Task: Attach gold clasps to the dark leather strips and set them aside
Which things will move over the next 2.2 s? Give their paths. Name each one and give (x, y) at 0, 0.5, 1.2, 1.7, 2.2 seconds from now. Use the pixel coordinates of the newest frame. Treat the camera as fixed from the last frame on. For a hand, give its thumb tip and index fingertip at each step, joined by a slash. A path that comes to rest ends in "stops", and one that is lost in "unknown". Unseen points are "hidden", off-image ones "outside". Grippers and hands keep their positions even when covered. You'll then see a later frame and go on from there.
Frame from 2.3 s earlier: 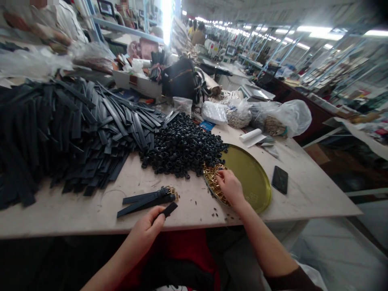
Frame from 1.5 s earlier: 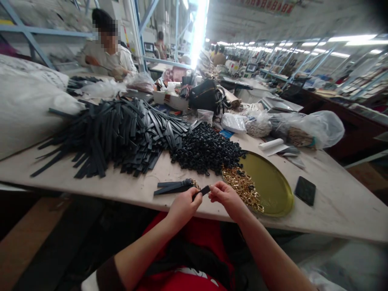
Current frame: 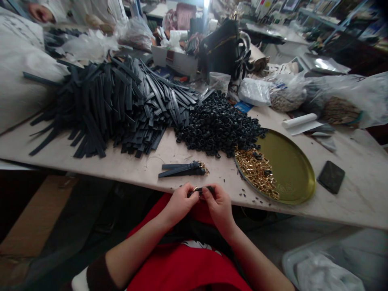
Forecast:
dark leather strip: (203, 191) (205, 208) (204, 201) (204, 179) (201, 171)
gold clasp: (196, 190) (197, 195) (198, 203) hidden hidden
left hand: (199, 193)/(196, 197) (203, 213)/(195, 217) (202, 208)/(195, 212) (203, 182)/(204, 178) (201, 173)/(200, 178)
right hand: (203, 190)/(203, 193) (204, 212)/(209, 210) (201, 200)/(206, 201) (216, 167)/(210, 173) (210, 160)/(214, 165)

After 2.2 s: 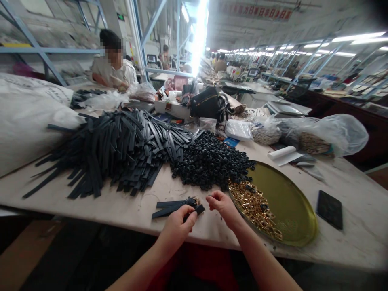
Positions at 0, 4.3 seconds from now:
left hand: (197, 214)/(196, 219) (192, 264)/(192, 275)
right hand: (206, 198)/(210, 203) (192, 256)/(185, 253)

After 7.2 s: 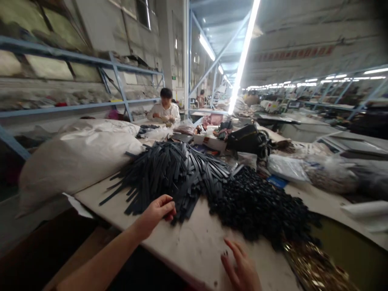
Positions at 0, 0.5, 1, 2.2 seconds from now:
dark leather strip: hidden (237, 282) (242, 280) (239, 271)
left hand: (175, 201)/(173, 202) outside (248, 284)/outside (241, 280)/outside
right hand: (227, 253)/(225, 240) (261, 266)/(253, 259) (257, 269)/(244, 265) (258, 271)/(251, 257)

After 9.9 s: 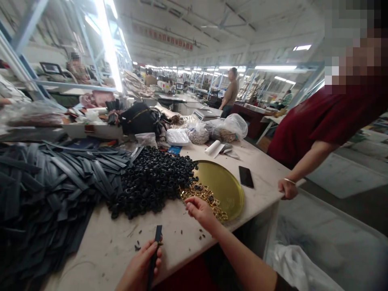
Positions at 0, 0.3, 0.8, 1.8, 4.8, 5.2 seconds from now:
dark leather strip: (155, 249) (154, 246) (154, 259) (153, 260) hidden outside
left hand: (162, 242)/(160, 240) (161, 242)/(159, 240) (161, 246)/(160, 246) (156, 257)/(160, 263) outside outside/(161, 284)
right hand: (188, 205)/(185, 204) (196, 180)/(195, 179) (193, 185)/(195, 187) (166, 250)/(164, 236) outside outside

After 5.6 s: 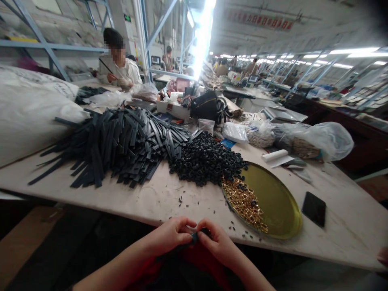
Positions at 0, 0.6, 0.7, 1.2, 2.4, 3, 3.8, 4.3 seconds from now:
dark leather strip: (196, 237) (196, 225) (197, 224) (197, 229) (188, 198) (191, 199) stops
dark leather strip: hidden hidden hidden hidden hidden (184, 252) (202, 234) (202, 213)
left hand: (192, 242)/(200, 231) (191, 229)/(189, 241) (193, 228)/(189, 242) (192, 232)/(193, 242) (168, 146)/(166, 147) (173, 217)/(172, 217) (201, 212)/(205, 212) (207, 197)/(209, 192)
right hand: (200, 235)/(198, 236) (198, 227)/(197, 228) (199, 226)/(197, 227) (199, 230)/(195, 228) (204, 198)/(202, 197) (187, 262)/(190, 274) (207, 238)/(205, 250) (224, 190)/(221, 188)

